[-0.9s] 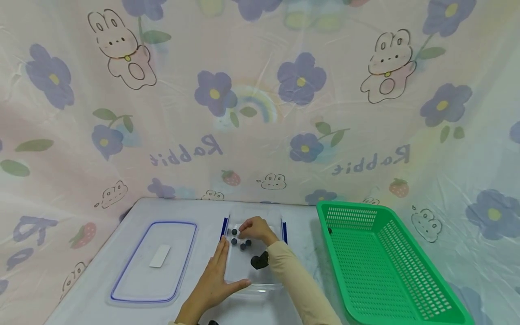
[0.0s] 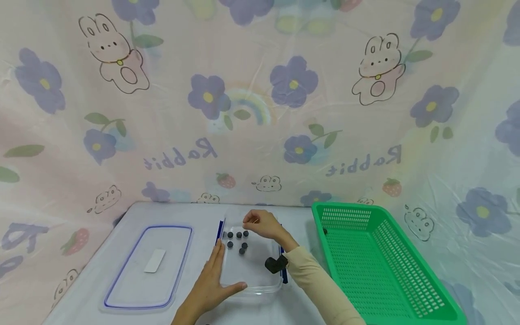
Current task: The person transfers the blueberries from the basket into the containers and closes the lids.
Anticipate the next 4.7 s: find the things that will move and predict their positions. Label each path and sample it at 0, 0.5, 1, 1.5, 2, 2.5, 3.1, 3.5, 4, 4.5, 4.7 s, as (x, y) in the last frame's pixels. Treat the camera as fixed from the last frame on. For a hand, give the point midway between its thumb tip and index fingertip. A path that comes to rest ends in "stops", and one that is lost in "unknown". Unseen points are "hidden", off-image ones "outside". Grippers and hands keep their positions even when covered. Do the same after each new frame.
right hand: (245, 227) (256, 221) (274, 213) (306, 200) (331, 200) (335, 210) (331, 224) (331, 230) stops

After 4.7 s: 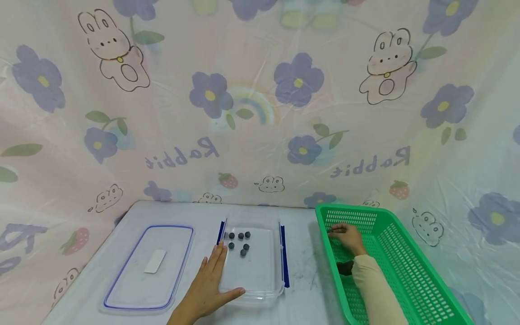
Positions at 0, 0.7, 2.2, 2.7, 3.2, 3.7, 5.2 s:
blueberry: (330, 231) (337, 225) (271, 213) (246, 217) (236, 230) (237, 240) (236, 246)
right hand: (333, 234) (340, 226) (273, 217) (248, 221) (238, 233) (239, 243) (236, 238)

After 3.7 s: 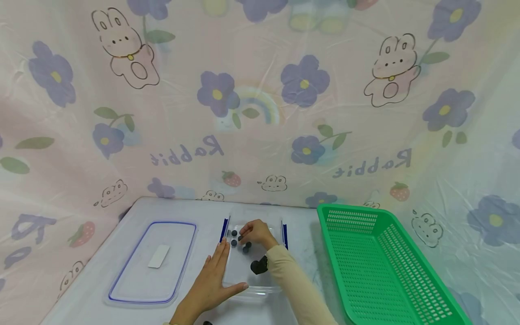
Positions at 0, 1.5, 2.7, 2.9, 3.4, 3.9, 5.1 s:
left hand: (239, 265) (237, 261) (185, 239) (170, 240) (143, 245) (131, 247) (129, 255)
right hand: (242, 240) (240, 236) (205, 227) (193, 236) (172, 253) (181, 253) (188, 251)

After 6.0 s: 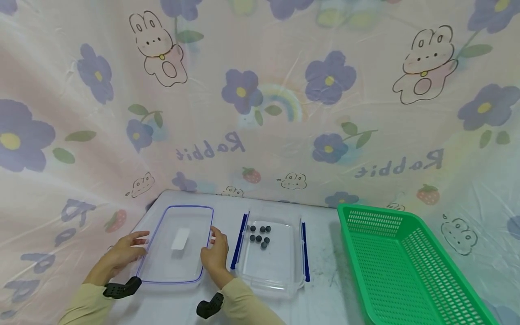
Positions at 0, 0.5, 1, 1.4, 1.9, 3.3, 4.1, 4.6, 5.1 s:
clear lid with blue seal: (178, 243) (179, 232) (198, 225) (224, 222) (256, 222) (277, 210) (282, 201) (280, 217) (275, 223)
left hand: (147, 244) (146, 234) (164, 227) (189, 222) (222, 219) (242, 203) (240, 206) (243, 210) (242, 216)
right hand: (209, 240) (212, 229) (232, 219) (258, 215) (288, 214) (314, 210) (317, 216) (319, 222) (311, 230)

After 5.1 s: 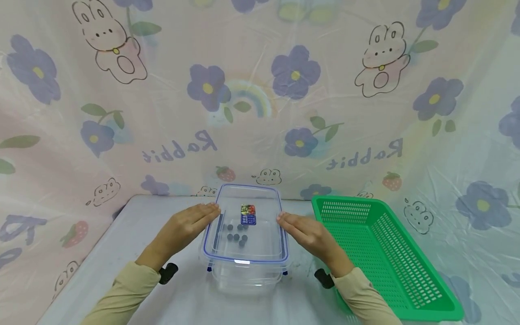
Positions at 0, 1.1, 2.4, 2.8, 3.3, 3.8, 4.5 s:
clear lid with blue seal: (247, 222) (247, 233) (249, 236) stops
left hand: (214, 217) (218, 231) (221, 233) (222, 235) (222, 236) (231, 241) (229, 242)
right hand: (285, 225) (279, 233) (278, 236) (278, 238) (277, 241) (272, 243) (271, 245)

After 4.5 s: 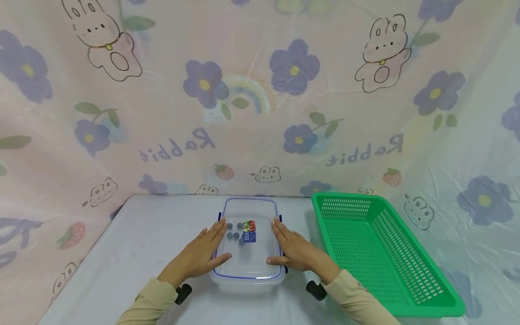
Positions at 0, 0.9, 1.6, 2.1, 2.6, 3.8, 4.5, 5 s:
left hand: (229, 242) (228, 245) (220, 244) (223, 246) (219, 241) (217, 239) stops
right hand: (271, 244) (270, 246) (283, 248) (283, 245) (286, 243) (284, 236) stops

